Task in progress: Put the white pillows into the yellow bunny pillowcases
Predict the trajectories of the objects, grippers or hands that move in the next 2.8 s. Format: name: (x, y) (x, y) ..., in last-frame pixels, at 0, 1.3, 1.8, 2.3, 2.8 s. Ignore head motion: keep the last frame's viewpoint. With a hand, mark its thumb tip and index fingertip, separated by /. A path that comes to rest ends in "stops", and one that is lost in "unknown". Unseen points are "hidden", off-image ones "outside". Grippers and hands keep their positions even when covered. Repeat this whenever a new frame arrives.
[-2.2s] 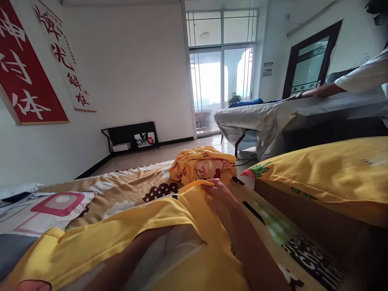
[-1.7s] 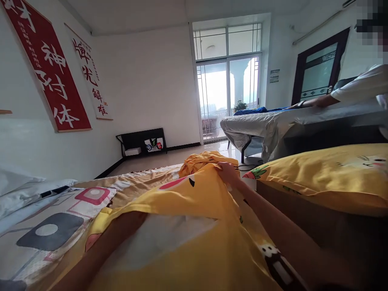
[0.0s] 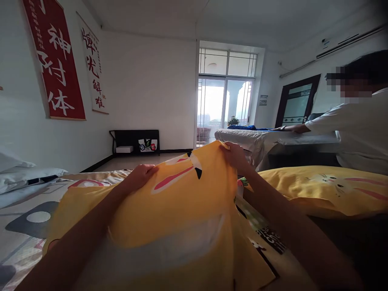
yellow bunny pillowcase: (167, 212) (154, 219) (155, 220) (163, 205) (182, 201)
white pillow: (164, 251) (166, 259) (159, 268) (163, 252) (161, 253)
right hand: (224, 144)/(225, 150) (217, 147)/(219, 152) (223, 128)/(229, 137) (207, 109)/(211, 118) (205, 130)/(205, 131)

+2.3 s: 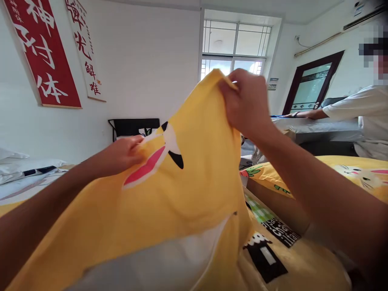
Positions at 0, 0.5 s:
yellow bunny pillowcase: (161, 206) (184, 201)
left hand: (159, 153)/(157, 150) (210, 93)/(207, 103)
right hand: (218, 82)/(222, 95) (214, 111)/(214, 114)

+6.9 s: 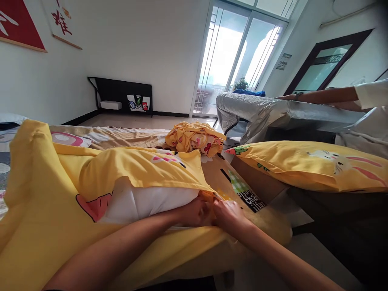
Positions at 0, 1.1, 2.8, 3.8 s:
yellow bunny pillowcase: (94, 190) (101, 181) (107, 179) (107, 184)
right hand: (216, 219)/(214, 211) (209, 211)/(213, 209) (224, 220)/(213, 208) (219, 212)/(216, 213)

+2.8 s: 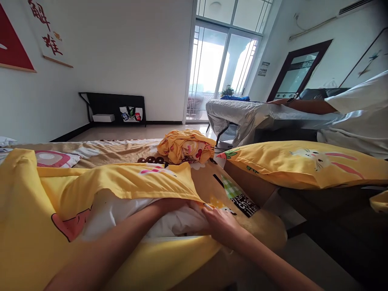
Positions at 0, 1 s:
right hand: (216, 229)/(205, 218) (211, 221)/(209, 223)

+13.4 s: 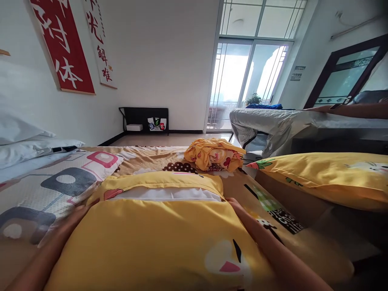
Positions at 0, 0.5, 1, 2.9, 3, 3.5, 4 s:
yellow bunny pillowcase: (161, 230) (168, 221) (169, 227) (178, 208) (182, 204) (196, 212) (197, 217)
white pillow: (164, 194) (177, 190) (174, 187) (176, 191) (181, 189) (172, 188) (172, 188)
right hand: (218, 199)/(219, 204) (242, 182)/(238, 179) (197, 177)/(198, 164) (222, 185)/(220, 185) (225, 181)/(225, 184) (231, 190)/(225, 194) (225, 195)/(222, 191)

